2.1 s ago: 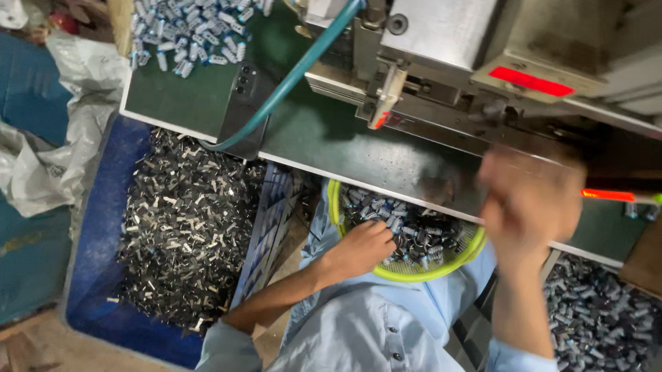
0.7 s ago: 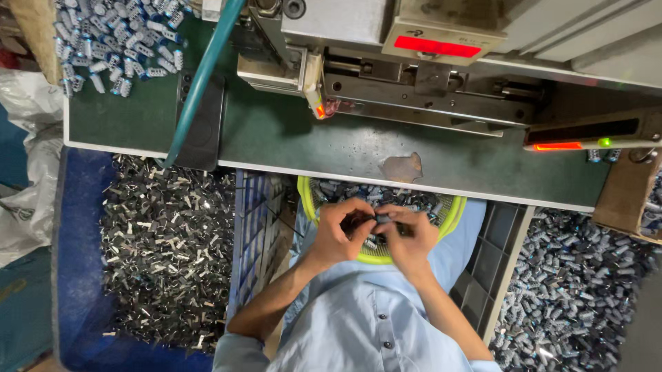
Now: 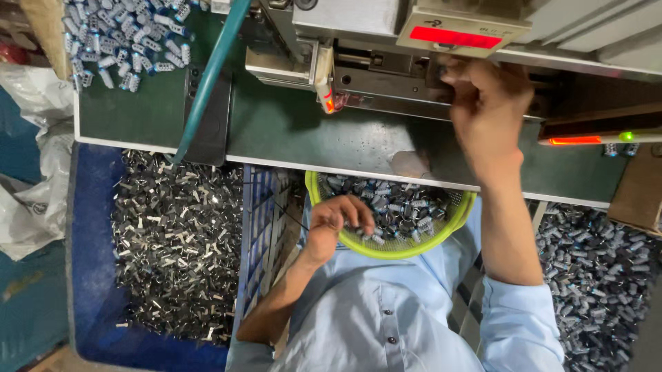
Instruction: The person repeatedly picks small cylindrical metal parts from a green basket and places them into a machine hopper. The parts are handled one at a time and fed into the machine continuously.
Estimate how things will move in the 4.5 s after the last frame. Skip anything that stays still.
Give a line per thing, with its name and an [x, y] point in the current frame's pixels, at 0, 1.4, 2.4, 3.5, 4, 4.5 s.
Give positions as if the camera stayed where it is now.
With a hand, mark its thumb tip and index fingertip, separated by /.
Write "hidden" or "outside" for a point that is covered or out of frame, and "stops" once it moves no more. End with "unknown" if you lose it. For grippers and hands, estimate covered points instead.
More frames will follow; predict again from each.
small grey-blue cylindrical part: hidden [383, 210] [443, 72] hidden hidden hidden
small grey-blue cylindrical part: hidden hidden hidden [409, 220] [422, 205] [446, 70]
left hand: [348, 217]/[353, 225] [367, 236]/[370, 222] [393, 199]/[391, 190] [393, 228]/[393, 216] [366, 239]/[366, 232] [349, 233]/[361, 237]
right hand: [462, 84]/[450, 74] [388, 208]/[400, 204] [462, 93]/[452, 82] [405, 222]/[421, 217] [420, 205]/[436, 195] [470, 72]/[457, 73]

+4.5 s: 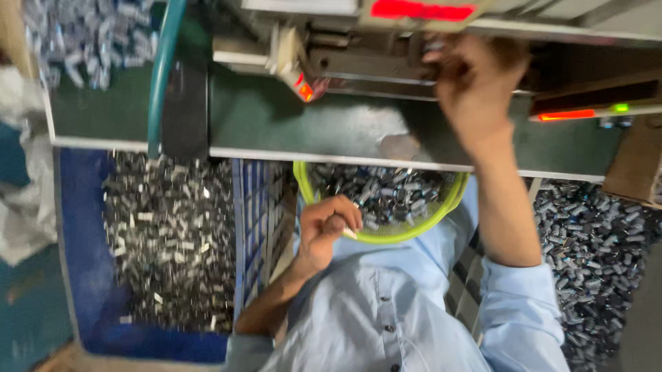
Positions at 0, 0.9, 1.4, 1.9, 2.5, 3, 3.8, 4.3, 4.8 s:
small grey-blue cylindrical part: hidden [387, 206] [404, 190] hidden hidden hidden hidden hidden hidden
small grey-blue cylindrical part: hidden hidden hidden hidden hidden [398, 214] [410, 194] [442, 38] [430, 51]
left hand: [338, 222]/[352, 225] [379, 208]/[375, 199] [287, 267]/[298, 261] [375, 211]/[373, 207] [375, 210]/[386, 193] [394, 222]/[402, 212] [371, 217]/[377, 213] [368, 208]/[374, 219] [372, 210]/[369, 209]
right hand: [455, 46]/[441, 48] [392, 205]/[404, 201] [398, 191]/[414, 175] [450, 55]/[433, 56] [418, 195]/[410, 188] [401, 212]/[395, 202] [413, 188]/[421, 182] [456, 43]/[454, 45] [388, 204]/[395, 182]

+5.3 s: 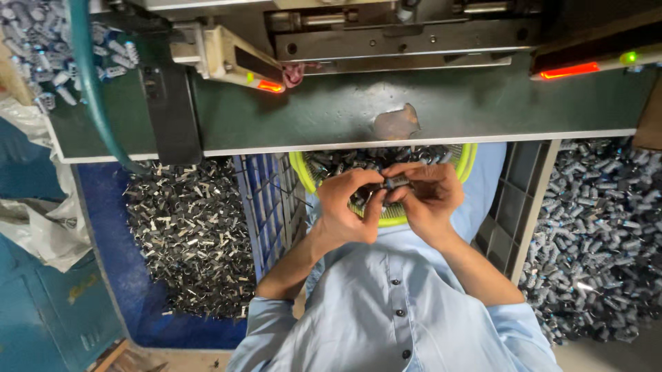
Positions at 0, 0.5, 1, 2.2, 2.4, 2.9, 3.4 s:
small grey-blue cylindrical part: [396, 182] [430, 88] hidden hidden hidden hidden hidden
small grey-blue cylindrical part: hidden hidden hidden hidden [376, 192] [442, 94] [411, 12]
left hand: [381, 189]/[378, 179] [357, 198]/[358, 190] [381, 203]/[384, 183] [362, 206]/[359, 192] [370, 199]/[363, 199] [361, 194]/[355, 190] [361, 194]/[355, 188]
right hand: [401, 181]/[417, 173] [417, 92]/[432, 79] [428, 59]/[419, 56] [376, 199]/[368, 196] [380, 195]/[384, 185] [448, 87]/[466, 86] [440, 86]/[429, 94]

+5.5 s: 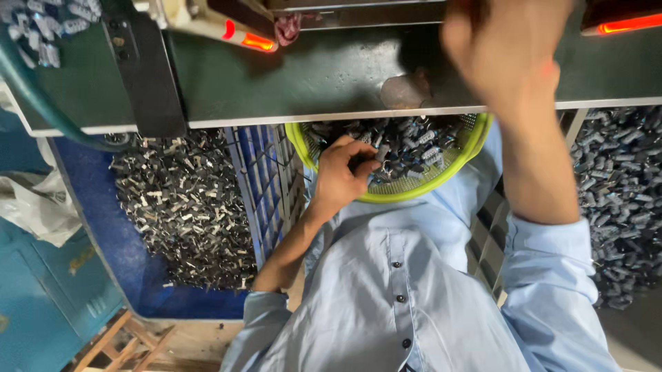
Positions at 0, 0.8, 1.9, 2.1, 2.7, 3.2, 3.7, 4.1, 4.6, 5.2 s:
small grey-blue cylindrical part: hidden hidden hidden hidden [400, 159] [437, 123] outside hidden hidden hidden
left hand: [377, 164]/[373, 154] [386, 169]/[385, 167] [374, 160]/[379, 147] [377, 160]/[374, 146] [382, 161]/[389, 154] [377, 160]/[379, 145] [370, 154]/[377, 138] [347, 163]/[361, 151] [373, 162]/[386, 139] [379, 152]/[381, 140]

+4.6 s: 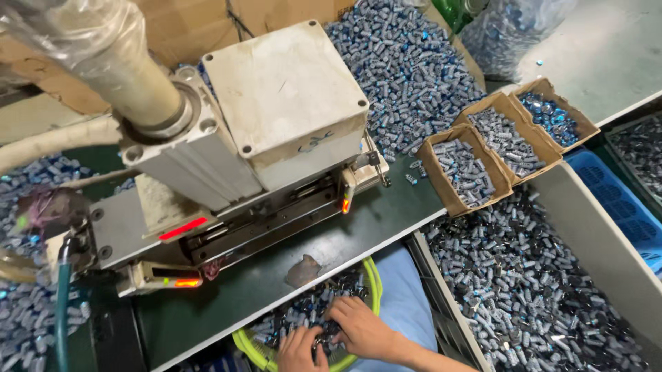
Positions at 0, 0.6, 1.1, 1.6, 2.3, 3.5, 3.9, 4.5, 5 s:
small grey-blue cylindrical part: hidden [326, 318] [337, 271] [273, 204] hidden hidden hidden hidden hidden
small grey-blue cylindrical part: hidden hidden hidden hidden [328, 320] [283, 205] [286, 201] hidden hidden
left hand: [323, 345]/[323, 320] [320, 332]/[314, 321] [313, 329]/[306, 324] [306, 320]/[297, 314] [320, 333]/[311, 320] [290, 336]/[281, 326] [277, 349]/[273, 344] [313, 343]/[306, 346] [317, 336]/[314, 330]
right hand: [336, 340]/[329, 321] [321, 326]/[321, 314] [340, 270]/[347, 266] [284, 207]/[266, 199] [324, 315]/[319, 311] [278, 201]/[260, 201] [337, 314]/[325, 313] [335, 331]/[319, 322] [332, 327]/[318, 321]

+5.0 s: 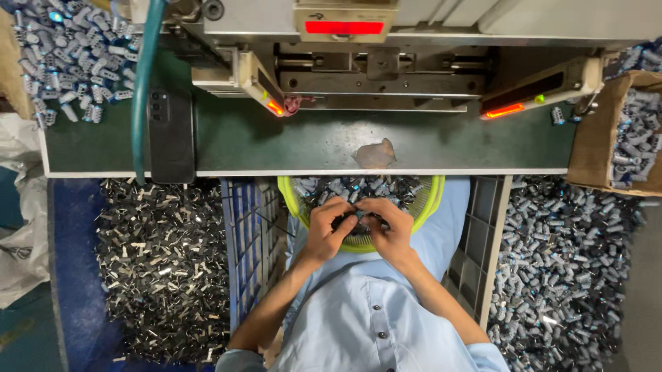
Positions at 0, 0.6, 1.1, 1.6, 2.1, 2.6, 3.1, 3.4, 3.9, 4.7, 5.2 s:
small grey-blue cylindrical part: [360, 214] [382, 67] [387, 63] hidden hidden hidden hidden hidden hidden hidden hidden
small grey-blue cylindrical part: hidden hidden hidden hidden [353, 209] [394, 103] [379, 63] [380, 65] hidden hidden hidden
small grey-blue cylindrical part: hidden hidden hidden hidden hidden hidden hidden hidden hidden [369, 211] [407, 113]
left hand: [355, 218]/[353, 211] [349, 199]/[351, 193] [346, 199]/[347, 194] [340, 202]/[339, 199] [346, 219]/[344, 213] [348, 213]/[346, 209] [348, 215]/[347, 209] [348, 216]/[346, 209] [345, 222]/[351, 212] [357, 216]/[355, 208] [354, 211]/[352, 202]
right hand: [370, 217]/[364, 207] [416, 85]/[412, 77] [374, 186]/[360, 195] [354, 218]/[355, 207] [352, 213]/[361, 203] [410, 116]/[412, 98] [395, 73]/[383, 54] [370, 208]/[357, 203] [363, 235]/[361, 210] [369, 214]/[371, 201] [420, 117]/[427, 112]

